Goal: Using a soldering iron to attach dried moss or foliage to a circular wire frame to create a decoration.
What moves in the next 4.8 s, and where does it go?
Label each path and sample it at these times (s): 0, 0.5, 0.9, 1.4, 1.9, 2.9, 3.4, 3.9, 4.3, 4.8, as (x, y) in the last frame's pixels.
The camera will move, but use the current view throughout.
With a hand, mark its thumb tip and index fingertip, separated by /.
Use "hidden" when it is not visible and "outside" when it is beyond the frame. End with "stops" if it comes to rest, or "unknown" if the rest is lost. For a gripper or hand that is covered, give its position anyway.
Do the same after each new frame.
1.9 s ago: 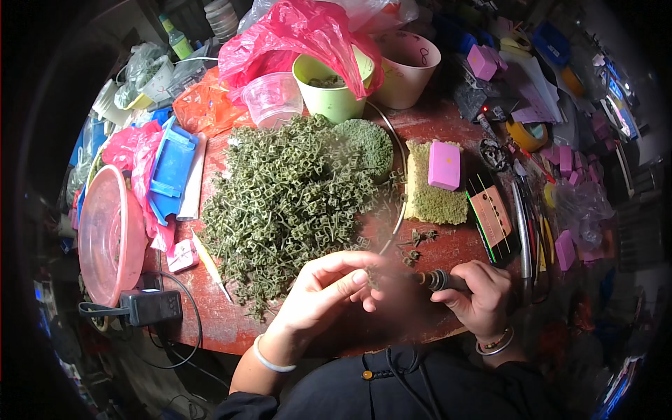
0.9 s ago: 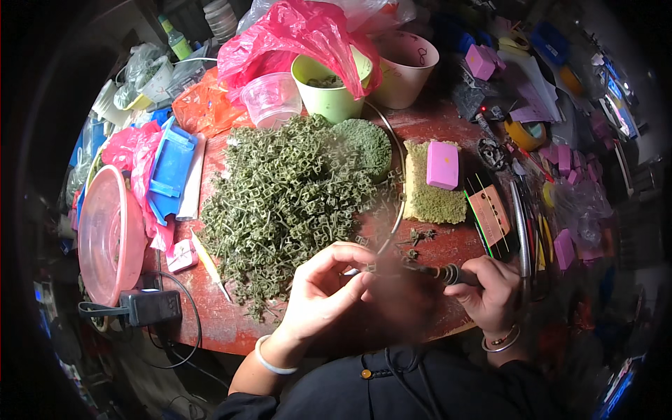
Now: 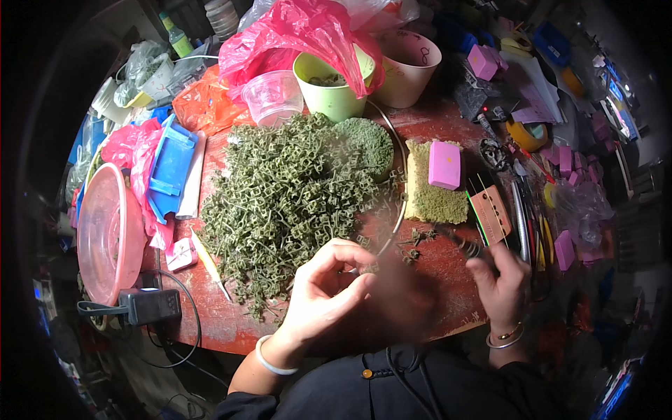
soldering iron: (470, 249) (470, 232) (454, 268) (443, 273) (472, 237) (434, 281) (473, 228) (435, 275) (430, 276) (427, 276)
right hand: (461, 261)/(484, 262) (468, 244)/(487, 247) (450, 277)/(464, 257) (441, 284)/(460, 269) (473, 249)/(491, 248) (429, 292)/(461, 282) (474, 241)/(491, 247) (425, 288)/(455, 277) stops

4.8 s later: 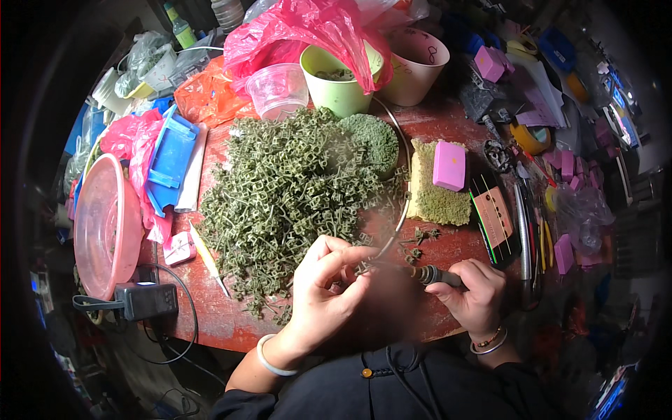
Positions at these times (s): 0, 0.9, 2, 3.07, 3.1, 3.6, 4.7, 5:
soldering iron: (428, 275) (400, 210) (452, 262) (438, 278) (442, 279) (438, 277) (433, 268) (441, 273)
left hand: (365, 275)/(373, 251) (365, 264)/(361, 246) (363, 271)/(358, 250) (369, 275)/(362, 259) (369, 275)/(362, 259) (366, 271)/(360, 252) (370, 277)/(370, 258) (366, 273)/(364, 254)
right hand: (422, 287)/(453, 279) (402, 244)/(414, 238) (451, 275)/(474, 264) (434, 289)/(461, 278) (435, 289)/(462, 278) (435, 288)/(463, 278) (428, 279)/(454, 272) (434, 285)/(462, 278)

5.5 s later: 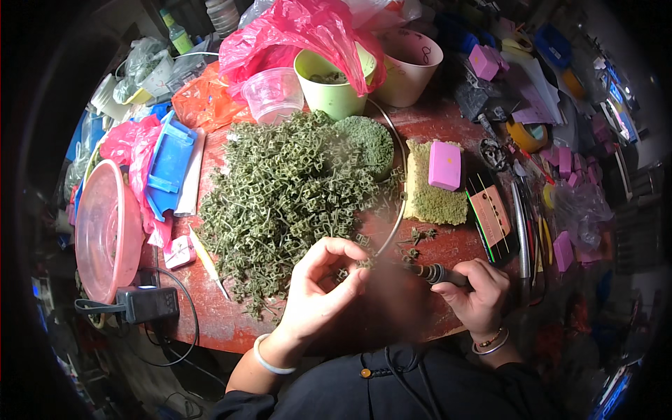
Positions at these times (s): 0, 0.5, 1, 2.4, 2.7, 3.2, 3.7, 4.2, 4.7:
soldering iron: (435, 274) (435, 274) (435, 273) (424, 237) (440, 255) (436, 277) (430, 277) (434, 275) (410, 250)
small dark green sprig: (412, 255) (412, 255) (412, 255) (414, 261) (413, 269) stops
left hand: (363, 273)/(360, 255) (364, 272)/(360, 255) (363, 270)/(356, 255) (371, 278)/(364, 262) (371, 276)/(367, 259) (368, 274)/(366, 256) (367, 274)/(365, 258) (367, 274)/(366, 258) (372, 280)/(363, 276)
right hand: (428, 285)/(458, 279) (428, 285)/(458, 279) (428, 285)/(458, 277) (418, 266)/(430, 258) (431, 267)/(454, 263) (434, 286)/(458, 277) (424, 288)/(452, 278) (427, 285)/(455, 278) (405, 279)/(422, 258)

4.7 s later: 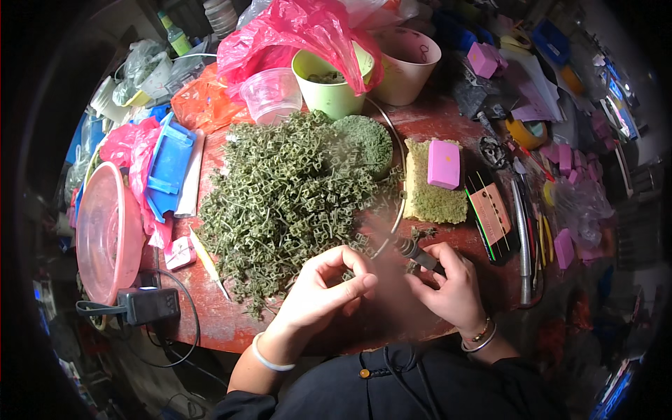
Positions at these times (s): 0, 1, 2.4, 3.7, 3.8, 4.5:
soldering iron: (410, 249) (468, 234) (437, 278) (429, 282) (432, 281) (445, 276)
left hand: (371, 279)/(362, 276) (373, 282)/(369, 261) (369, 283)/(366, 262) (372, 287)/(374, 271) (371, 286)/(373, 270) (368, 283)/(370, 266)
right hand: (404, 278)/(421, 257) (472, 250)/(487, 245) (434, 288)/(457, 278) (425, 293)/(451, 281) (428, 293)/(455, 280) (437, 284)/(463, 274)

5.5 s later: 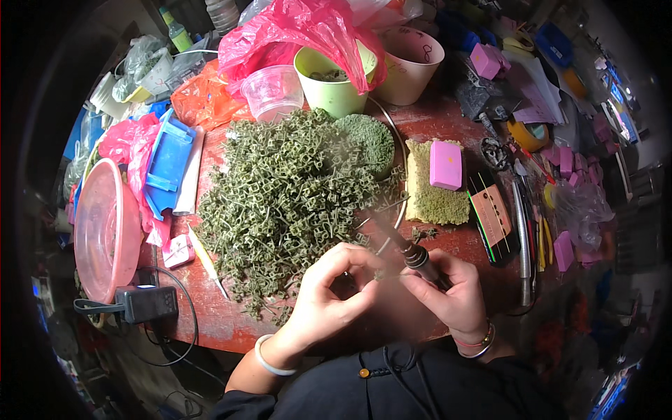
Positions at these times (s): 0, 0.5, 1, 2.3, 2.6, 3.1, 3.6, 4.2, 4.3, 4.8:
soldering iron: (415, 256) (429, 266) (434, 281) (383, 231) (359, 226) (420, 209) (440, 235) (450, 258) (443, 269) (433, 277)
small green foliage-like sprig: (378, 275) (370, 275) (365, 272) (348, 263) (347, 263) (350, 267) (356, 270) stops
left hand: (376, 285)/(378, 267) (375, 286)/(375, 267) (371, 280)/(369, 264) (351, 257)/(348, 256) (352, 258)/(350, 259) (371, 277)/(366, 241) (372, 283)/(366, 262) stops
right hand: (405, 278)/(407, 270) (424, 280)/(435, 269) (428, 291)/(453, 282) (391, 258)/(408, 246) (375, 255)/(389, 236) (402, 261)/(421, 253) (445, 250)/(452, 244) (448, 272)/(470, 261) (441, 279)/(465, 270) (431, 288)/(457, 278)

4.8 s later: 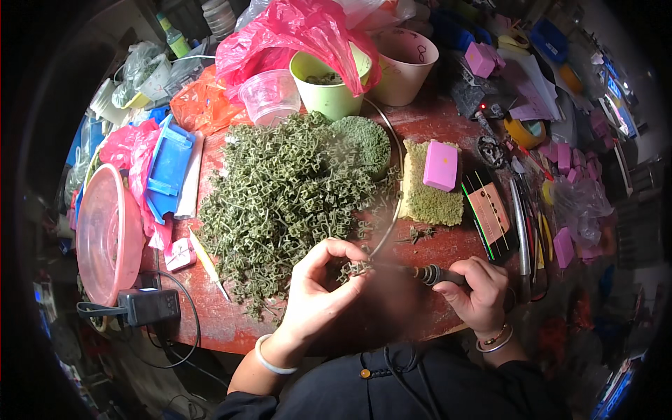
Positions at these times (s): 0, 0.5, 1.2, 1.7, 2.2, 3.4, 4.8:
soldering iron: (432, 275) (432, 276) (422, 280) (423, 279) (425, 279) (426, 272) (471, 247)
right hand: (430, 286)/(455, 276) (429, 287)/(455, 277) (419, 291)/(448, 280) (420, 290)/(448, 280) (422, 290)/(449, 279) (416, 285)/(437, 273) (466, 255)/(486, 253)

